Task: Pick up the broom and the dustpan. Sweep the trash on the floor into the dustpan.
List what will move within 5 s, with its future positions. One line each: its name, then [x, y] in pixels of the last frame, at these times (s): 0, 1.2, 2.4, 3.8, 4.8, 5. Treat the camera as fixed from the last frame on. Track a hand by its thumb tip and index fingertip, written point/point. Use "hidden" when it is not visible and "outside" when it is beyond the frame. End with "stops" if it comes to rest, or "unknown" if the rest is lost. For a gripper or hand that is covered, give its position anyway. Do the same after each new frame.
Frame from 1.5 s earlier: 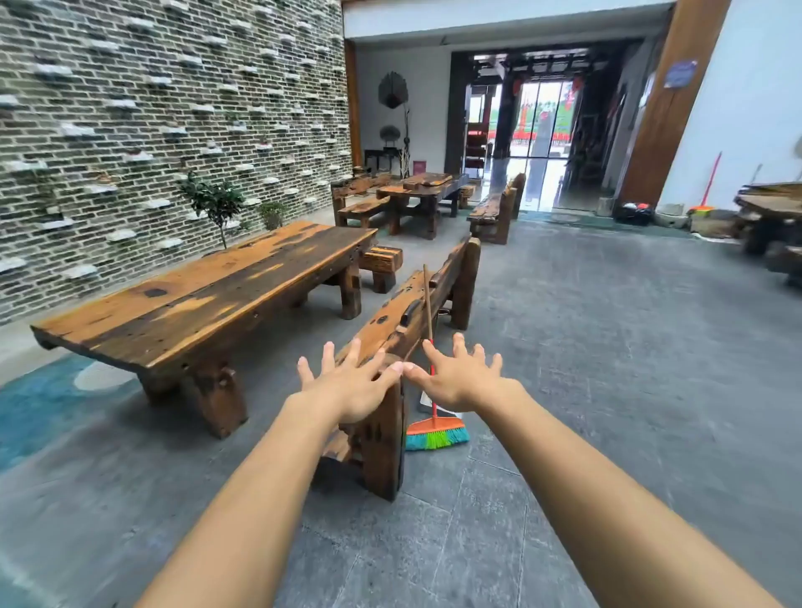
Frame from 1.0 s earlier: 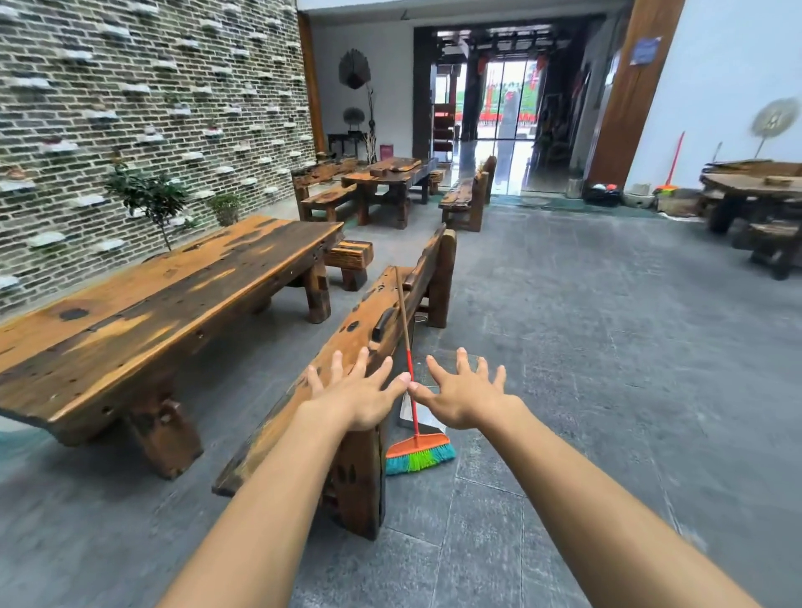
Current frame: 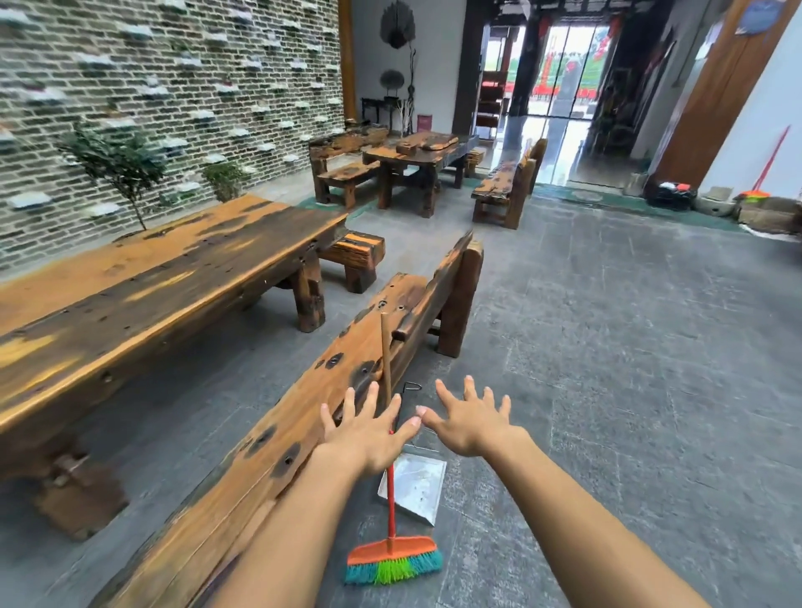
broom with orange head and red and wood handle: [391, 489] [373, 389] [499, 432] [559, 218] [332, 138] [233, 146]
long-handled metal dustpan: [415, 481] [415, 481] [404, 478] [477, 298] [278, 294] [188, 342]
left hand: [421, 418]/[399, 393] [358, 338]/[359, 322] [426, 383]/[413, 387] [501, 155]/[506, 163] outside outside
right hand: [418, 407]/[439, 380] [369, 337]/[375, 331] [532, 436]/[539, 442] [566, 256]/[568, 260] [359, 188]/[365, 197] [273, 198]/[281, 214]

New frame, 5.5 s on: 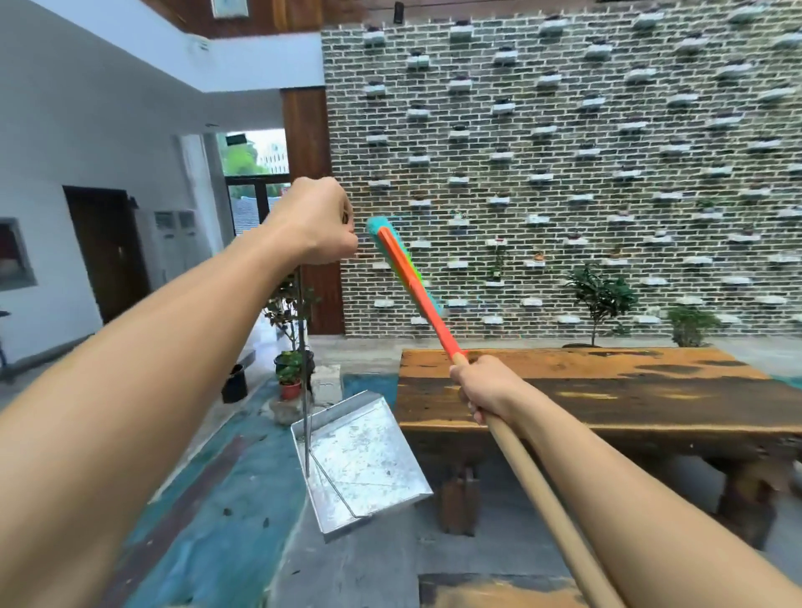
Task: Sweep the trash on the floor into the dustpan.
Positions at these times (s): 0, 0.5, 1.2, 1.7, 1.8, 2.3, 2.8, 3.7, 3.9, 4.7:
broom with orange head and red and wood handle: [440, 328] [254, 345] [89, 417] outside outside outside outside outside outside outside
long-handled metal dustpan: [360, 463] [130, 530] outside outside outside outside outside outside outside outside
left hand: [333, 232]/[330, 243] [101, 305]/[99, 318] outside outside outside outside outside outside outside outside
right hand: [453, 367]/[456, 380] [275, 385]/[273, 395] [110, 447]/[113, 457] [18, 477]/[24, 485] outside outside outside outside outside outside

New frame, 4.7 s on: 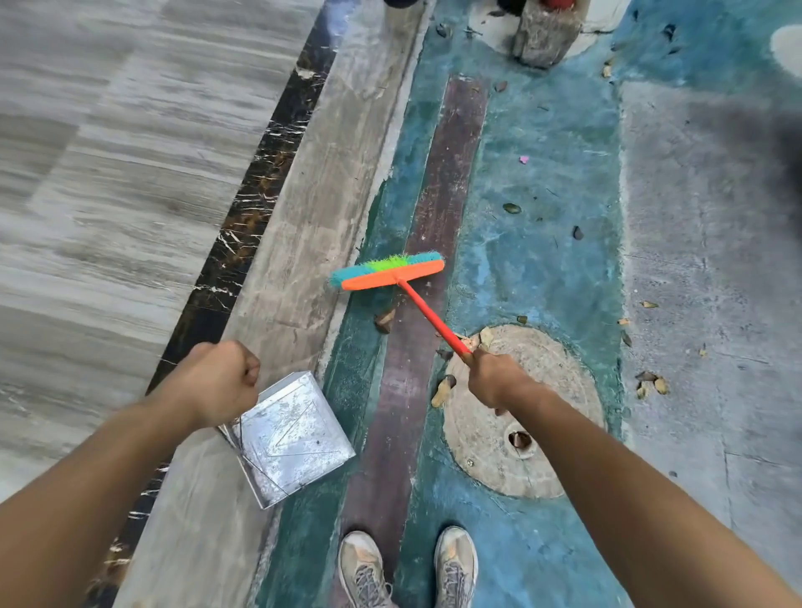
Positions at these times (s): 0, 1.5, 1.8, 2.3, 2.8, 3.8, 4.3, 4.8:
broom with orange head and red and wood handle: [434, 318] [575, 300] [655, 210] [702, 232] outside [764, 426] outside [790, 293]
long-handled metal dustpan: [289, 438] [448, 254] [516, 214] [574, 195] [634, 151] outside outside [761, 90]
left hand: [238, 390]/[245, 399] [397, 197]/[402, 186] [469, 150]/[481, 146] [540, 121]/[556, 113] [650, 92]/[664, 80] outside outside [795, 39]/outside
right hand: [474, 369]/[473, 362] [672, 280]/[633, 275] [740, 189]/[702, 189] outside/[775, 229] outside [720, 399]/[698, 409] outside [743, 287]/[736, 303]

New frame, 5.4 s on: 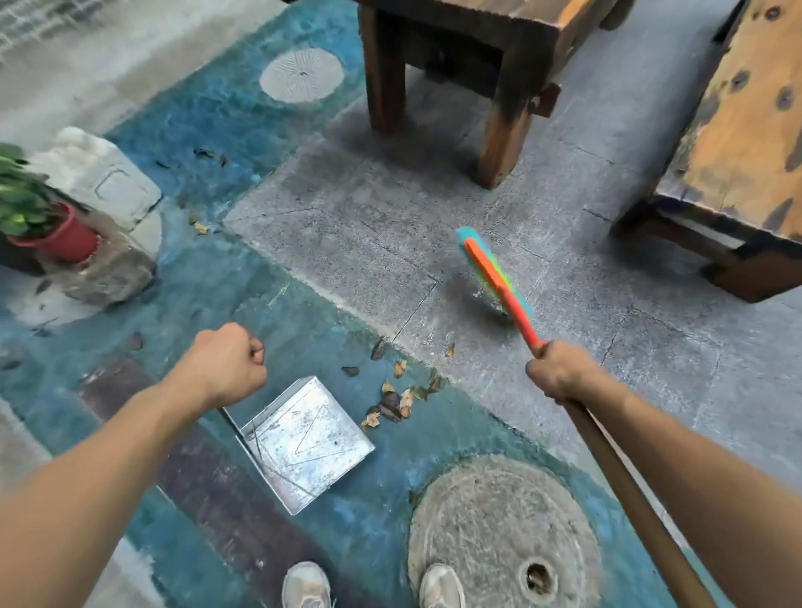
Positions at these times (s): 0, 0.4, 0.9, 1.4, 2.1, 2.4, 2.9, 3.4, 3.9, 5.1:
broom with orange head and red and wood handle: [523, 320] [450, 364] [347, 392] [317, 410] [190, 434] [182, 421] [304, 422] [244, 455] [381, 410] [318, 513]
long-handled metal dustpan: [305, 443] [272, 486] [146, 566] [98, 592] outside outside outside outside [93, 603] [60, 457]
left hand: [248, 367]/[235, 376] [212, 419]/[210, 435] [82, 495]/[91, 513] [53, 528]/[41, 544] outside outside outside outside [39, 532]/[28, 541] [60, 375]/[36, 384]
right hand: [540, 367]/[538, 372] [457, 407]/[456, 412] [394, 406]/[394, 416] [331, 442]/[337, 453] [231, 470]/[240, 457] [232, 438]/[226, 425] [373, 413]/[344, 408] [307, 461]/[297, 458] [461, 428]/[432, 405] [324, 540]/[305, 546]

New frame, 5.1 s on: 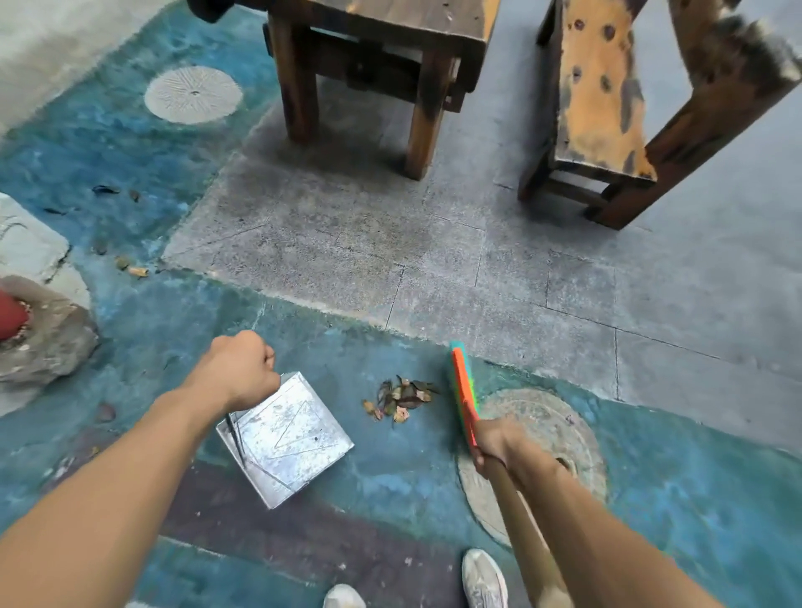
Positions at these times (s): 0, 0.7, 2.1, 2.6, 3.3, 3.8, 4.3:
broom with orange head and red and wood handle: [471, 426] [482, 358] [488, 343] [490, 354] [310, 222] [180, 155] [78, 92]
long-handled metal dustpan: [286, 439] [244, 445] [347, 376] [362, 381] [234, 320] [92, 213] [31, 146]
left hand: [248, 376]/[246, 382] [217, 373]/[218, 379] [294, 330]/[297, 330] [307, 328]/[315, 329] [172, 272]/[179, 268] [30, 181]/[29, 172] outside
right hand: [484, 442]/[476, 450] [515, 384]/[512, 387] [529, 363]/[521, 373] [530, 371]/[523, 382] [351, 240]/[349, 253] [221, 172]/[218, 184] [115, 111]/[120, 115]

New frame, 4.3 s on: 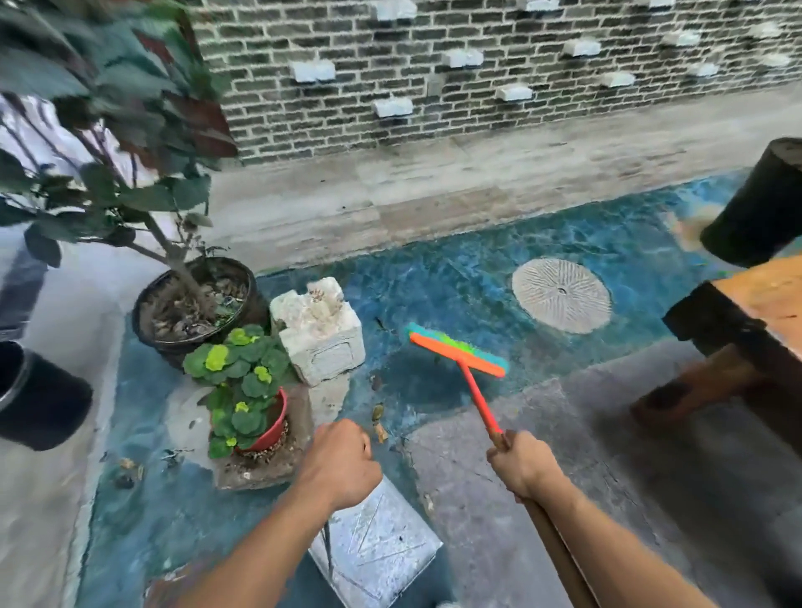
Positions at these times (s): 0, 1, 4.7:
broom with orange head and red and wood handle: [480, 400] [478, 358] hidden
long-handled metal dustpan: [375, 545] [408, 417] hidden
left hand: [350, 468]/[361, 476] [386, 401]/[385, 401] unknown
right hand: [496, 452]/[498, 457] [539, 377]/[511, 376] unknown

